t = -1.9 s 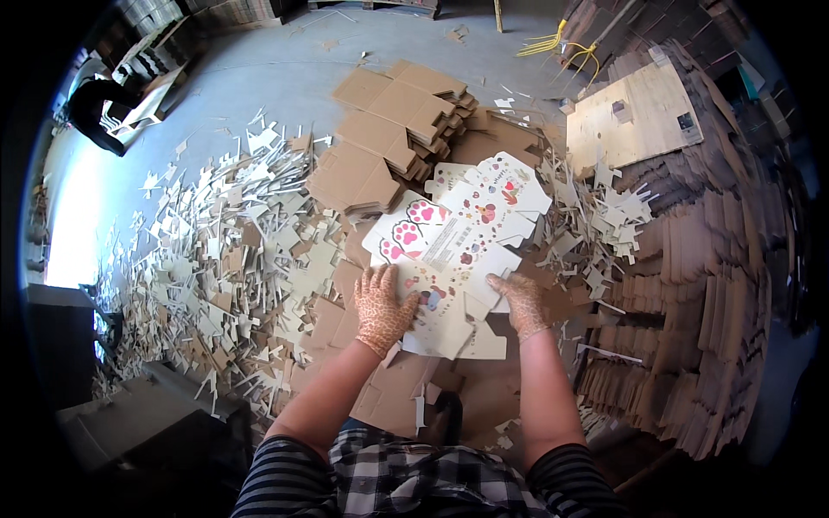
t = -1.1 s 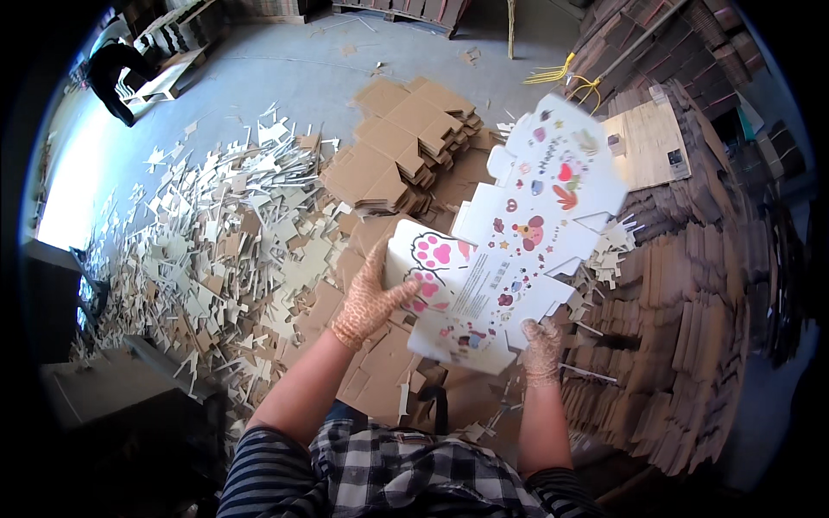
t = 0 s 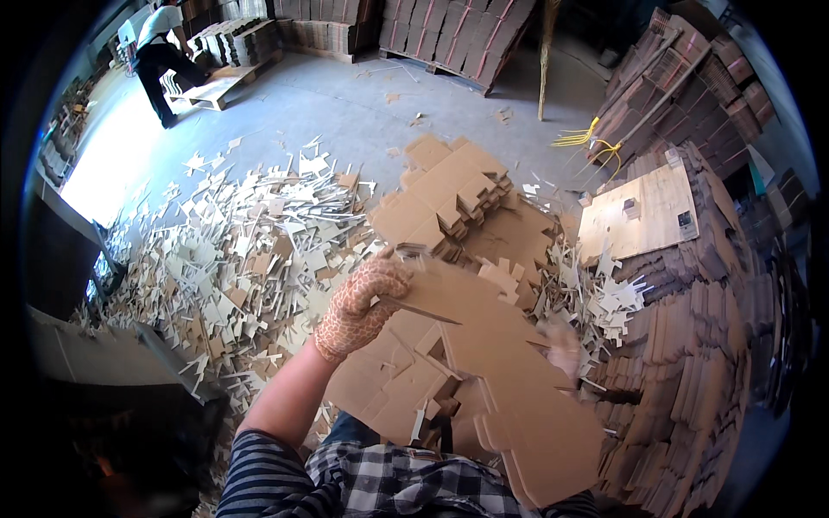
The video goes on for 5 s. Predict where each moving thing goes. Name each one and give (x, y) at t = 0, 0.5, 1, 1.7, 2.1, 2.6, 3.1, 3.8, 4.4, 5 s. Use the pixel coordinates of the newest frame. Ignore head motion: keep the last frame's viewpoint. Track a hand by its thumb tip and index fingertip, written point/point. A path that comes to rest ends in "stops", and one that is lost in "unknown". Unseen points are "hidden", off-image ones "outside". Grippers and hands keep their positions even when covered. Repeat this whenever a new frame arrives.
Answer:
stack of printed box blanks: (499, 363) (470, 222) (422, 198) (442, 201) stops
bunch of cardboard offcuts: hidden hidden hidden (489, 294) (489, 294) (484, 297) (486, 295) (495, 313) (491, 295) (496, 304)
left hand: (402, 297)/(401, 292) (378, 189)/(357, 149) (393, 326)/(382, 299) (394, 326)/(382, 295) (400, 321)/(388, 292) (451, 300)/(454, 279) (452, 302)/(456, 280) (450, 299)/(454, 280) (445, 296)/(451, 280) (433, 296)/(452, 283)
right hand: (557, 339)/(539, 316) (522, 276)/(528, 246) (455, 229)/(460, 223) (511, 368)/(527, 362) (492, 378)/(510, 373) (499, 287)/(520, 275) (501, 272)/(507, 269) (521, 307)/(521, 305) (509, 296)/(511, 288) (507, 325)/(499, 320)

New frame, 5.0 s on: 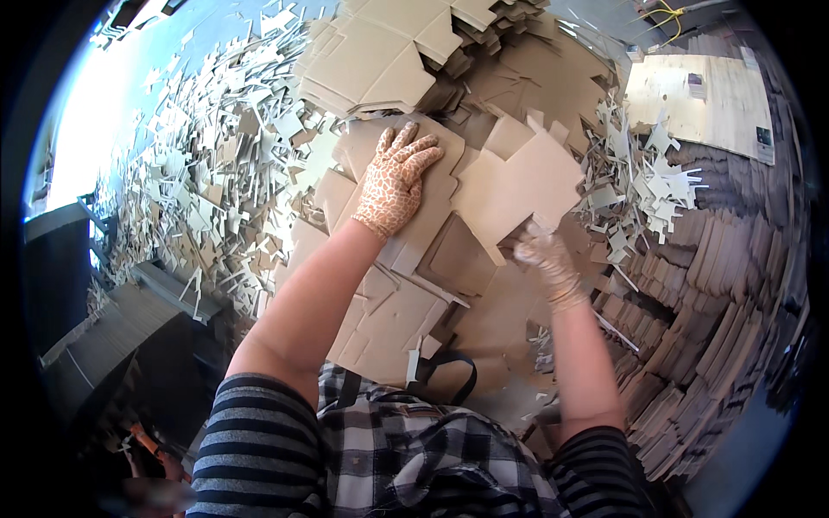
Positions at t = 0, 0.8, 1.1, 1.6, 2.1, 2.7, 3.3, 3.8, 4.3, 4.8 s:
bunch of cardboard offcuts: (518, 188) (511, 154) (510, 159) (507, 150) (509, 161) (510, 164) (510, 165) (631, 152) (657, 258) hidden
left hand: (408, 176)/(440, 152) (414, 176)/(434, 151) (416, 182)/(437, 155) (417, 179)/(434, 153) (417, 181)/(440, 155) (426, 189)/(442, 156) (445, 220)/(436, 160) (440, 222)/(434, 159) stops
right hand: (534, 231)/(521, 213) (479, 208)/(481, 218) (479, 212)/(478, 219) (478, 202)/(478, 213) (481, 206)/(482, 208) (485, 204)/(485, 206) (498, 181)/(497, 175) (624, 153)/(611, 141) (601, 253)/(592, 242) (483, 236)/(499, 231)

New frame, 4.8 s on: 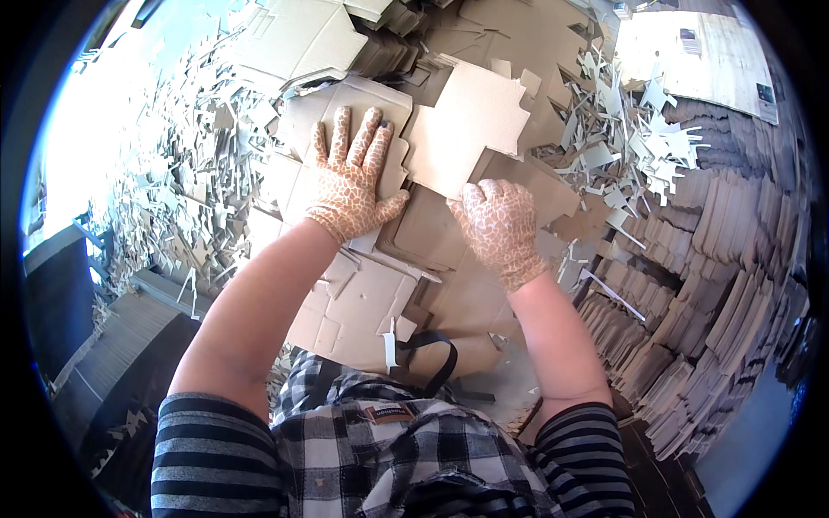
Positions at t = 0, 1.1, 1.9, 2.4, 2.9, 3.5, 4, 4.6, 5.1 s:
bunch of cardboard offcuts: (466, 126) (465, 128) (438, 118) (473, 128) (472, 157) (473, 137) (463, 126) (452, 118) (477, 147)
right hand: (454, 207)/(471, 199) (479, 168)/(484, 166) (429, 115)/(462, 127) (476, 87)/(492, 68) (489, 128)/(514, 118) (503, 163)/(497, 140) (420, 179)/(418, 171) (409, 180)/(412, 179) (426, 186)/(417, 189)

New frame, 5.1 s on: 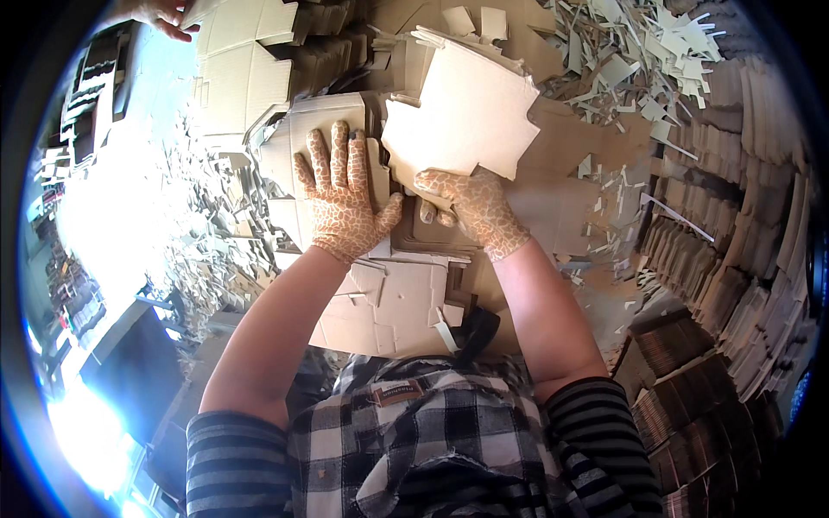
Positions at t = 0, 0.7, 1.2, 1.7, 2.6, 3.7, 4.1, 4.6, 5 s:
bunch of cardboard offcuts: (460, 114) (451, 102) (463, 97) (468, 105) (483, 165) (437, 199) (413, 259) hidden hidden
notched cardboard offcut: hidden hidden hidden hidden (412, 81) (412, 81) (412, 81) (412, 81) (431, 110)
left hand: (390, 198)/(354, 133) (350, 184)/(353, 143) (320, 200)/(277, 182) (332, 172)/(271, 170) (348, 144)/(306, 120) (354, 141)/(311, 117) unknown
right hand: (420, 174)/(416, 178) (430, 156)/(428, 156) (439, 153)/(439, 151) (445, 149)/(443, 150) (424, 203)/(426, 202) (488, 113)/(463, 170) (421, 288)/(437, 287) (674, 164)/(694, 136) (427, 73)/(437, 33)

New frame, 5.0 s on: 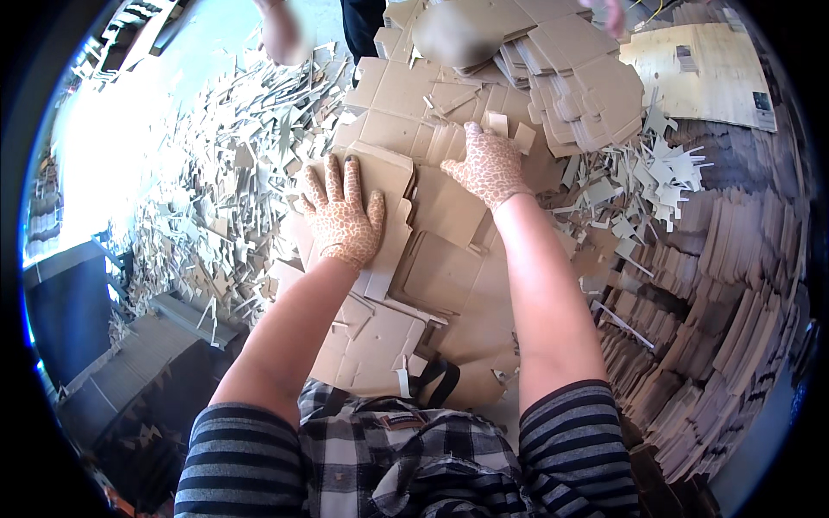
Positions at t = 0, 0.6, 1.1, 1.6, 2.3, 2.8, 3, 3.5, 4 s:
notched cardboard offcut: (453, 194) (461, 211) (625, 301) hidden hidden hidden hidden hidden hidden
stack of brown box blanks: (473, 282) (473, 282) (473, 282) (473, 282) (492, 285) (494, 275) (512, 274) (512, 262) (511, 258)
left hand: (373, 195)/(348, 160) (375, 195)/(349, 160) (370, 194)/(344, 159) (371, 194)/(344, 160) (426, 206)/(424, 163) (502, 179)/(500, 148) (504, 180)/(502, 148) (498, 179)/(500, 148) (511, 165)/(515, 144)
right hand: (456, 161)/(475, 131) (459, 195)/(485, 183) (663, 295)/(681, 293) (521, 222)/(545, 193) (526, 313)/(529, 308) (519, 314)/(512, 315) (518, 329)/(514, 326) (568, 274)/(555, 265) (518, 226)/(535, 229)

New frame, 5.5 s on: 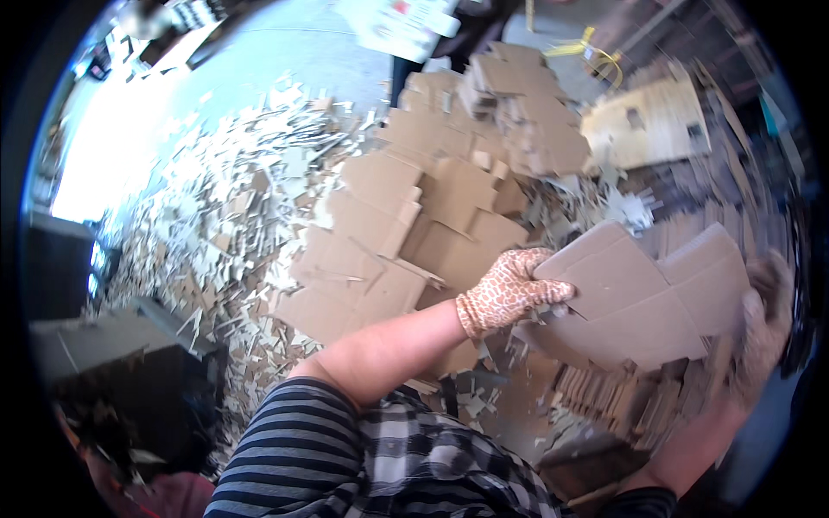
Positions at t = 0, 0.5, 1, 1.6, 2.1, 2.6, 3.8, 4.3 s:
stack of brown box blanks: (641, 300) (421, 213) (452, 261) (388, 240) (367, 230) (365, 254) stops
left hand: (567, 289)/(568, 273) (332, 183)/(344, 180) (373, 215)/(385, 213) (290, 444)/(292, 435) (320, 271)/(315, 262) (334, 277)/(319, 264) stops
right hand: (748, 287)/(770, 253) (477, 255)/(490, 236) (500, 300)/(505, 276) (425, 264)/(435, 242) (390, 282)/(398, 260) (392, 287)/(397, 275) (449, 418)/(453, 412) (416, 411)/(425, 412)

